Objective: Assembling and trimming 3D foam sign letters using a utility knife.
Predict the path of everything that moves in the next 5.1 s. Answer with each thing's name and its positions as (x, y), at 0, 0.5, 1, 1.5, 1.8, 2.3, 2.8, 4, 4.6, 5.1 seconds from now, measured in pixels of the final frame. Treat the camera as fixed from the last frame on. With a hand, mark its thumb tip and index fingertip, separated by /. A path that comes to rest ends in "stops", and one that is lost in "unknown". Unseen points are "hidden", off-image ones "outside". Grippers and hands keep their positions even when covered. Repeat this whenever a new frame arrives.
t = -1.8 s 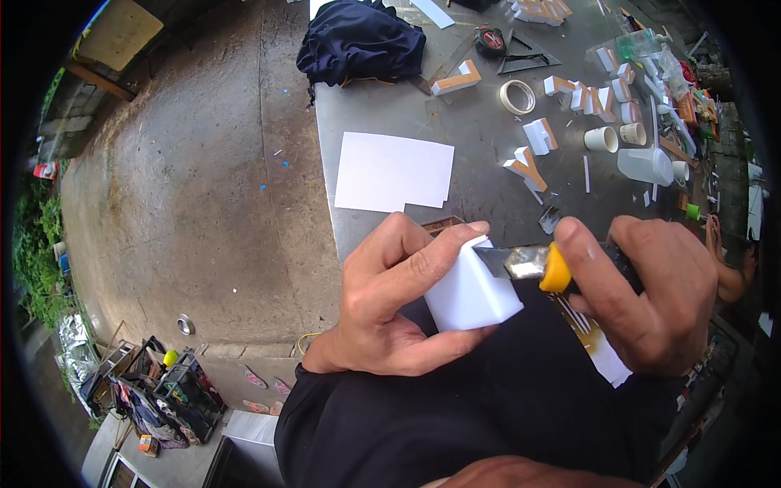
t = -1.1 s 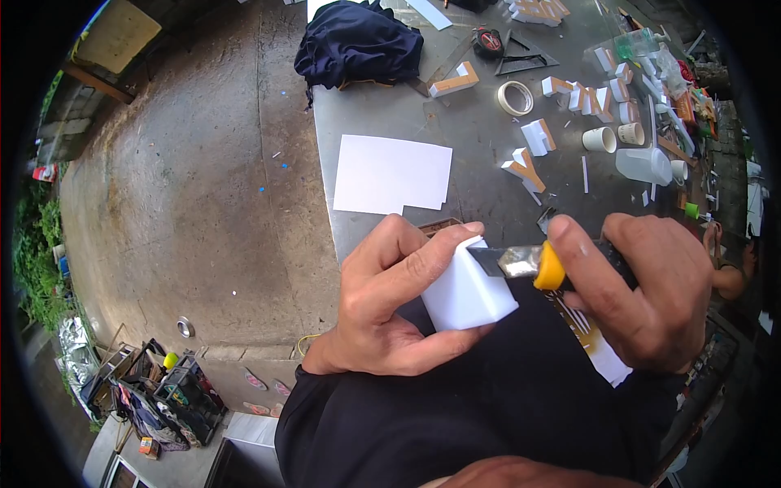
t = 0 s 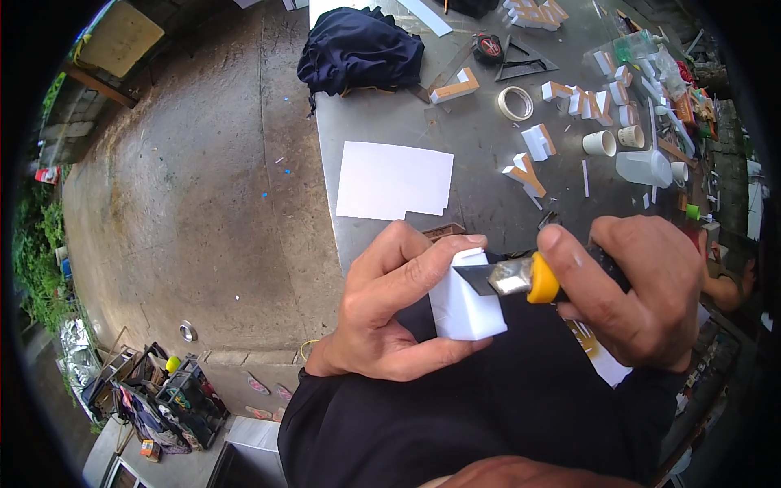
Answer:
yellow and black utility knife: (544, 277) (544, 274) (547, 294) (542, 272) (539, 267) (533, 260) (538, 261) stops
left hand: (474, 347)/(470, 241) (474, 349)/(474, 244) (476, 346)/(471, 238) (476, 337)/(479, 233) (474, 341)/(478, 235) (479, 339)/(473, 231) (476, 341)/(468, 235) (477, 338)/(471, 233) (481, 329)/(472, 227) (490, 331)/(471, 233)
right hand: (563, 301)/(550, 234) (566, 301)/(544, 233) (559, 308)/(548, 249) (557, 298)/(542, 233) (557, 292)/(537, 228) (554, 283)/(531, 221) (557, 282)/(534, 223) (555, 286)/(535, 222) (558, 279)/(538, 218) (556, 281)/(538, 216)

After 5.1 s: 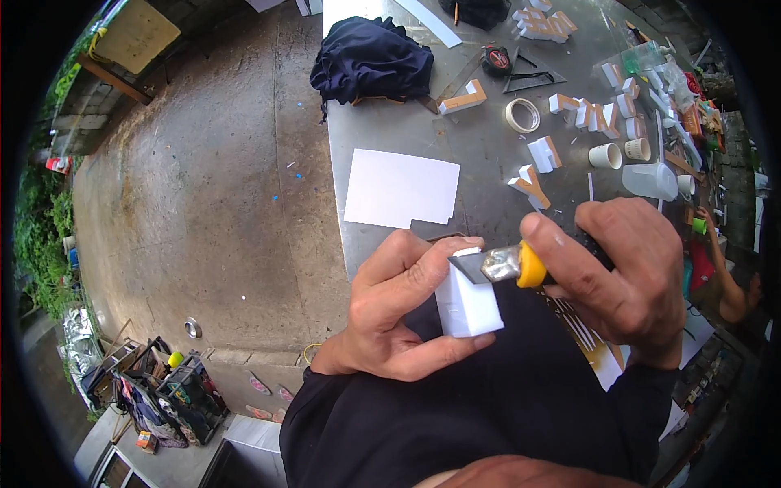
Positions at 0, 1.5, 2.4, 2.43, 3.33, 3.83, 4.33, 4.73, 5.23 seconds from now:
yellow and black utility knife: (532, 265) (538, 264) (553, 263) (553, 263) (599, 260) (547, 193) (581, 209) (520, 191) (509, 189)
white rectangular foam letter block: (469, 300) (470, 299) (481, 301) (482, 302) (526, 287) (489, 211) (533, 234) (501, 206) (498, 207)
small white foam strip: (466, 251) (466, 251) (481, 254) (482, 254) (529, 233) (475, 176) (474, 275) (538, 321) (436, 231)
left hand: (483, 334)/(464, 237) (482, 333)/(472, 232) (492, 337)/(487, 238) (495, 335)/(489, 239) (514, 319)/(512, 220) (502, 233)/(474, 165) (474, 259)/(489, 237) (552, 319)/(539, 292) (442, 234)/(427, 222)
right hand: (548, 288)/(530, 224) (554, 287)/(536, 225) (561, 285)/(550, 226) (561, 284)/(551, 226) (577, 278)/(581, 218) (490, 233)/(510, 198) (551, 218)/(562, 212) (505, 197)/(512, 195) (504, 198)/(512, 188)

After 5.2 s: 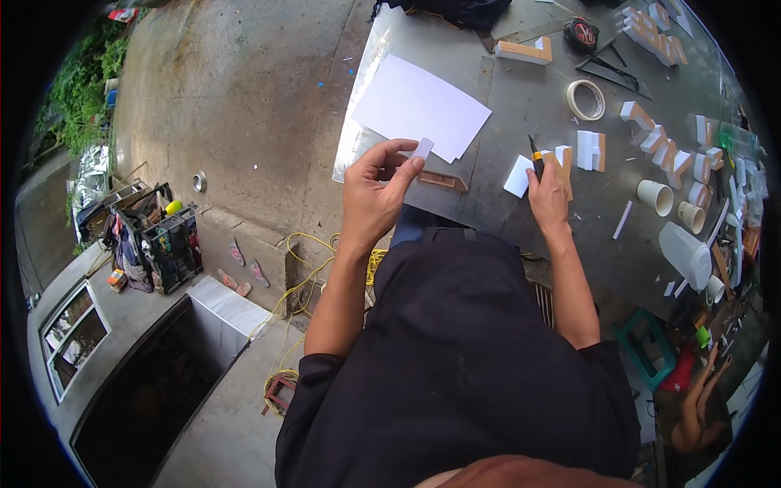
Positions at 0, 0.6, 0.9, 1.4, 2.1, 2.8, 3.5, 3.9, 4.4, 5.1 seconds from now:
yellow and black utility knife: (538, 165) (467, 136) (449, 139) (455, 129) (417, 197) (419, 204) (416, 198) (414, 196) (416, 204) (418, 201)
small white foam strip: (419, 156) (413, 123) (420, 123) (417, 126) (396, 175) stops
left hand: (423, 161)/(415, 143) (414, 125)/(413, 114) (420, 133)/(415, 119) (421, 133)/(412, 119) (392, 184)/(388, 170) stops
right hand: (529, 170)/(543, 165) (470, 151)/(470, 116) (457, 160)/(441, 121) (456, 149)/(448, 106) (429, 220)/(408, 192) (428, 227)/(417, 195) (423, 226)/(410, 195) stops

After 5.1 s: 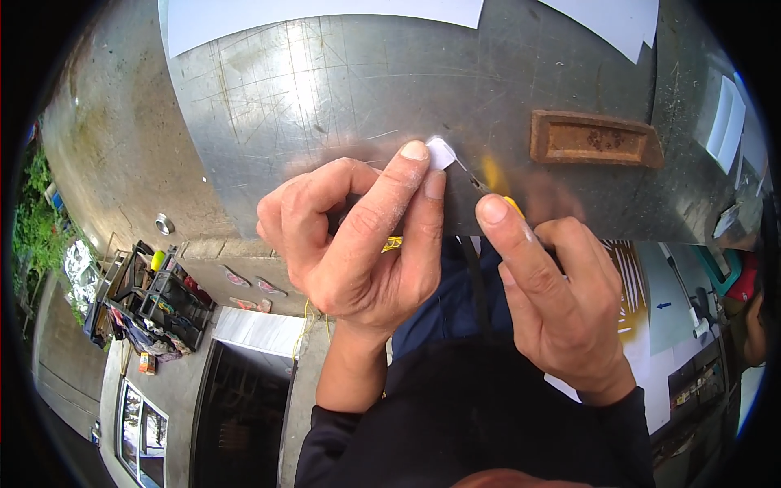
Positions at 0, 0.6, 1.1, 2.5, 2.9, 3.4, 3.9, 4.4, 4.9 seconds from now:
yellow and black utility knife: (511, 205) (515, 215) (515, 209) (492, 182) (487, 176) (505, 194) (523, 212) (522, 220) (520, 226)
small white foam strip: (439, 154) (445, 154) (443, 153) (454, 147) (456, 146) (453, 147) (454, 147) (449, 147) (444, 149)
left hand: (424, 175)/(415, 141) (430, 174)/(419, 142) (426, 173)/(420, 143) (440, 166)/(431, 144) (439, 163)/(438, 143) (436, 164)/(435, 144) (436, 164)/(435, 144) (432, 166)/(427, 147) (427, 166)/(418, 140)
right hand: (520, 265)/(481, 211) (526, 269)/(481, 215) (519, 261)/(480, 205) (527, 265)/(490, 199) (533, 272)/(489, 196) unknown

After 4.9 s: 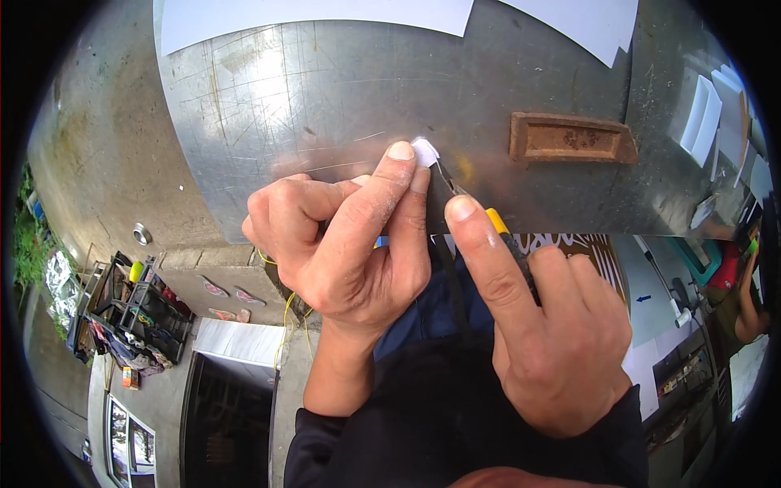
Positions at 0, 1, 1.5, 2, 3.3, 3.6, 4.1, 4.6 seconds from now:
yellow and black utility knife: (498, 224) (497, 211) (501, 206) (500, 210) (504, 214) stops
left hand: (406, 169)/(398, 144) (403, 174)/(398, 148) (412, 176)/(403, 150) (409, 173)/(408, 148) (414, 169)/(413, 149) (427, 169)/(418, 153) (415, 166)/(415, 148) (411, 160)/(404, 139)
right hand: (508, 280)/(461, 212) (513, 268)/(469, 206) (517, 263)/(470, 199) (518, 270)/(463, 198) (522, 274)/(473, 207) (524, 269)/(475, 201) unknown

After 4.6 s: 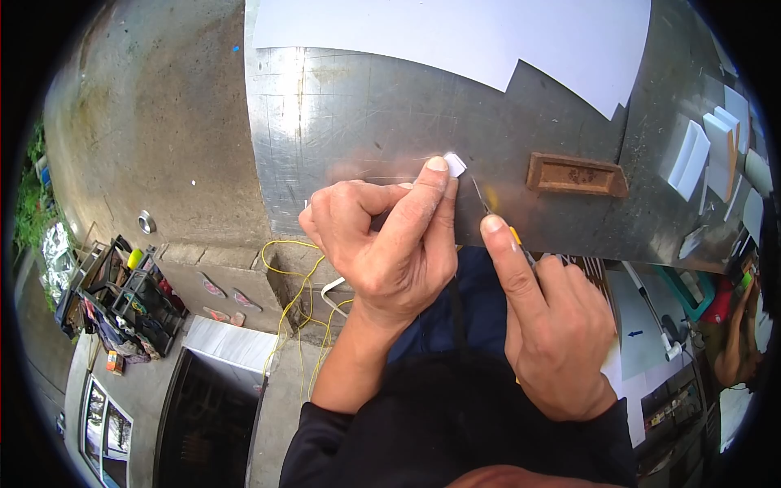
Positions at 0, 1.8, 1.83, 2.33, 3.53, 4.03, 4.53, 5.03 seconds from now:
yellow and black utility knife: (514, 237) (508, 223) (508, 225) (513, 231) (639, 242) (602, 191) (616, 206) hidden
white rectangular foam letter block: (688, 160) (688, 160) (688, 160) (688, 160) (688, 160) (688, 160) (662, 142) hidden
right hand: (520, 283)/(484, 223) (521, 273)/(482, 210) (520, 273)/(482, 210) (523, 281)/(486, 218) (627, 273)/(667, 221) (605, 211)/(623, 188) (630, 168)/(653, 109) unknown

